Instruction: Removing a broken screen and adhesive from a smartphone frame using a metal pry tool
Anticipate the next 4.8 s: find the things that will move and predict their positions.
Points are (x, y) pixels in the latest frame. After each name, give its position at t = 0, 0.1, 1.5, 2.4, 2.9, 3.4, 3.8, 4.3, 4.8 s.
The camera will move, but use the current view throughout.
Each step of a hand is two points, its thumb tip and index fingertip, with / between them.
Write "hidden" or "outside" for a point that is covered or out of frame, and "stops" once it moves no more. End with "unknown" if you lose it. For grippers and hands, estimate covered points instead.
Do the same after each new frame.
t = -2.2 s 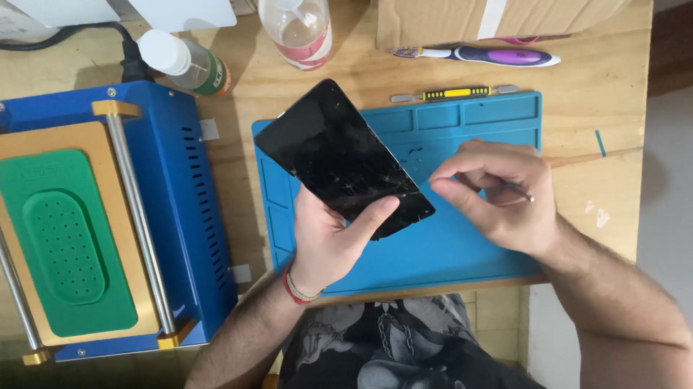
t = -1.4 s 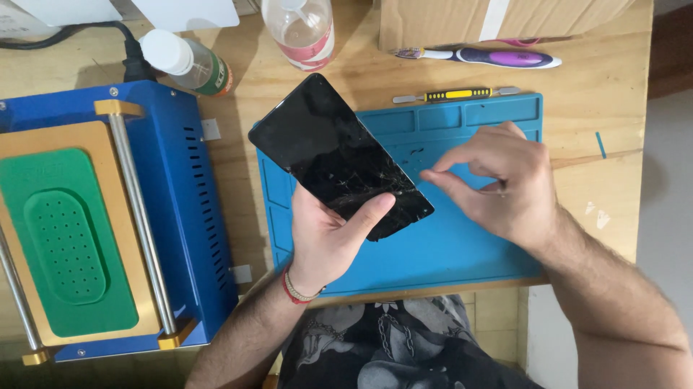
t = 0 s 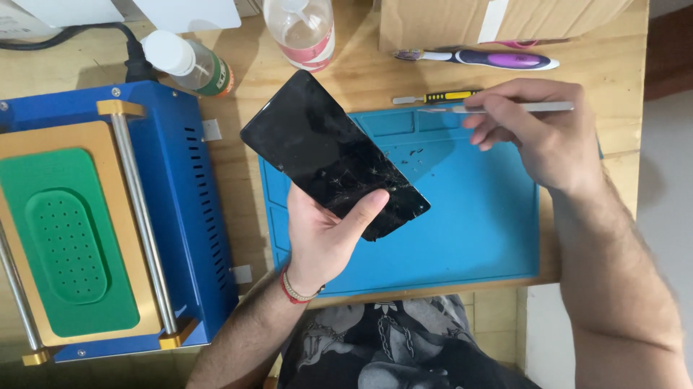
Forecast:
cracked black smartphone screen: (334, 157) (333, 157) (339, 163) (370, 263) (390, 294) (401, 308) stops
silver metal scalpel pry tool: (496, 108) (505, 120) (476, 180) (501, 192) (525, 226) (531, 255) (526, 255) stops
left hand: (383, 194)/(355, 155) (383, 192)/(353, 153) (389, 192)/(379, 172) (424, 218)/(416, 200) (420, 239)/(430, 231) (426, 257)/(436, 252) stops
right hand: (482, 106)/(467, 107) (466, 128)/(479, 121) (415, 192)/(419, 182) (435, 207)/(437, 202) (448, 223)/(445, 220) (453, 245)/(450, 236) (461, 243)/(448, 236) (460, 245)/(448, 239) (466, 245)/(447, 239)

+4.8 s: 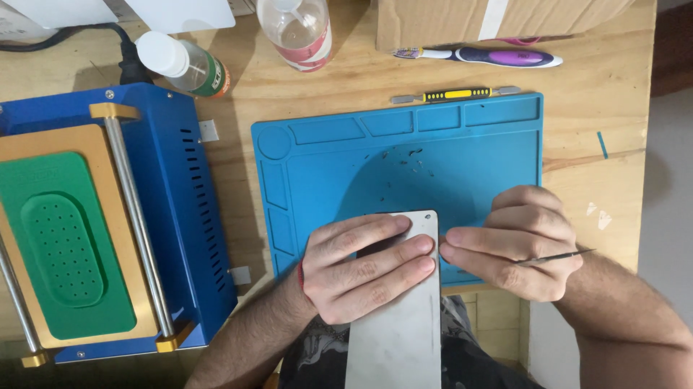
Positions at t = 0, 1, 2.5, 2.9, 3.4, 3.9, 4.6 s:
cracked black smartphone screen: (396, 313) (407, 323) (339, 178) (338, 178) (336, 177) (340, 176) (341, 175)
silver metal scalpel pry tool: (525, 261) (530, 274) (501, 161) (502, 161) (503, 163) (506, 172) (507, 173)
left hand: (420, 262)/(432, 257) (423, 259)/(434, 269) (400, 209)/(379, 213) (401, 210)/(390, 207) (398, 207)/(380, 217) (402, 207)/(384, 220) (394, 202)/(376, 210)
right hand: (464, 248)/(445, 242) (473, 255)/(452, 252) (451, 194)/(457, 182) (449, 193)/(456, 180) (449, 194)/(456, 182) (443, 201)/(447, 188) (446, 200)/(450, 192)

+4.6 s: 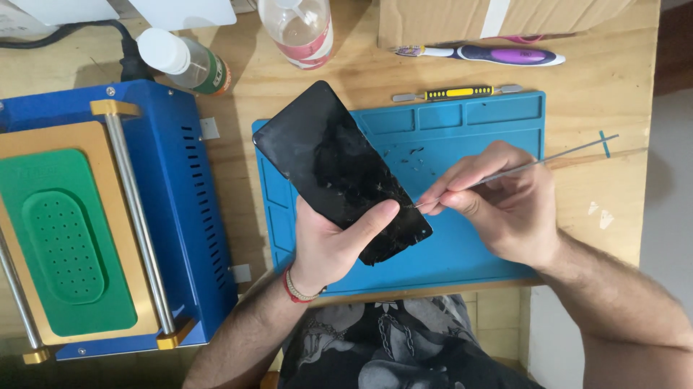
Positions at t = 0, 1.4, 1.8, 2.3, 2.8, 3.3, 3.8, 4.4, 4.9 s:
left hand: (395, 200)/(377, 209) (394, 195)/(386, 196) (393, 194)/(382, 193) (392, 195)/(382, 194) (394, 197)/(383, 194) (395, 198)/(379, 214) (395, 197)/(377, 216) (396, 200)/(389, 201) (395, 199)/(389, 205)
right hand: (448, 199)/(451, 191) (440, 191)/(440, 183) (438, 193)/(441, 187) (439, 194)/(440, 187) (437, 196)/(443, 189) (436, 202)/(440, 193) (435, 203)/(436, 194) stops

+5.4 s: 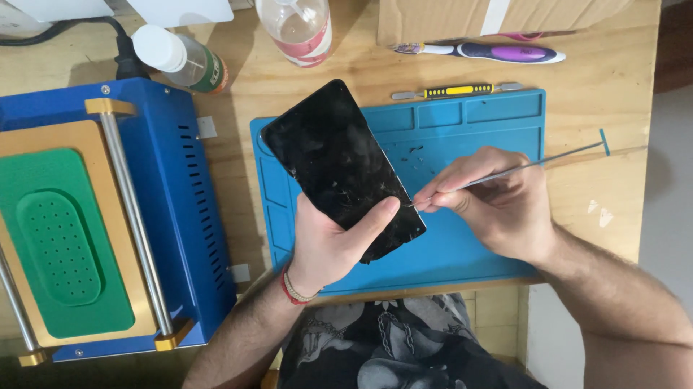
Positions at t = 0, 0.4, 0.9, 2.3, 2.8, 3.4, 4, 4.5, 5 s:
cracked black smartphone screen: (345, 172) (351, 174) (354, 177) (353, 177) (360, 179) (357, 181) (355, 178) (350, 173) (347, 173)
silver metal scalpel pry tool: (504, 173) (502, 164) (501, 166) (496, 159) (495, 168) (492, 164) (500, 169) (507, 177) (505, 173)
left hand: (395, 198)/(383, 209) (399, 205)/(385, 222) (402, 206)/(376, 229) (400, 208)/(380, 227) (405, 212)/(386, 228) (403, 214)/(381, 232) (403, 211)/(379, 229) (393, 196)/(377, 210) (396, 199)/(382, 210)

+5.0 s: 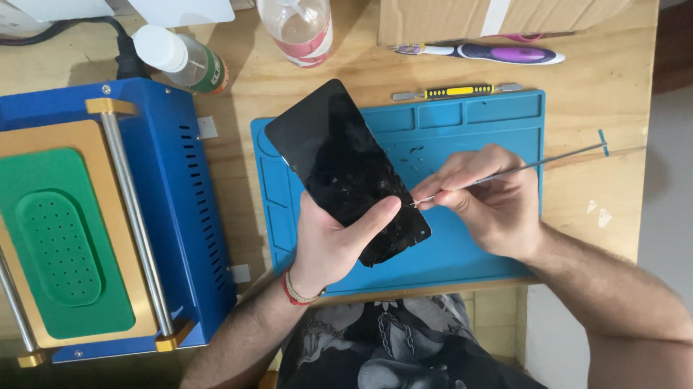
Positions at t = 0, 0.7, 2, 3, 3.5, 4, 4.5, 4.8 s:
silver metal scalpel pry tool: (506, 173) (514, 180) (515, 183) (489, 140) (489, 159) (466, 162) (535, 163) (505, 150)
left hand: (397, 199)/(383, 209) (395, 199)/(383, 209) (398, 200)/(386, 213) (393, 201)/(381, 190) (396, 198)/(390, 205) (396, 200)/(380, 183) (391, 197)/(385, 190) (389, 193)/(379, 179)
right hand: (441, 199)/(443, 192) (444, 202)/(445, 198) (440, 203)/(443, 202) (462, 179)/(482, 171) (429, 182)/(489, 181) (417, 176)/(438, 176) (583, 118)/(493, 167) (496, 176)/(479, 150)

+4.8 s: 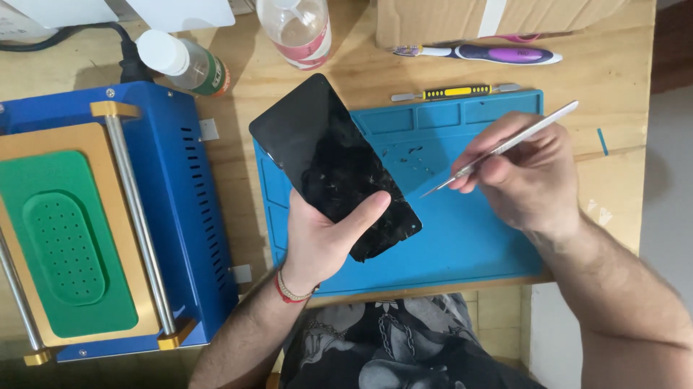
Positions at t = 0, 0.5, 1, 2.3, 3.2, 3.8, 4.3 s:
cracked black smartphone screen: (336, 169) (340, 170) (341, 170) (339, 170) (347, 184) (338, 171) (332, 167)
silver metal scalpel pry tool: (499, 149) (492, 161) (490, 155) (481, 149) (472, 178) (492, 157) (498, 158)
left hand: (385, 193)/(375, 178) (384, 194)/(368, 197) (386, 193)/(372, 198) (380, 195)/(371, 185) (402, 204)/(399, 201) (389, 198)/(374, 199) (383, 191)/(369, 160)
right hand: (490, 175)/(474, 149) (453, 185)/(461, 174) (451, 182)/(456, 171) (455, 172)/(457, 165) (420, 197)/(474, 200) (427, 186)/(488, 184) (428, 188)/(502, 181)

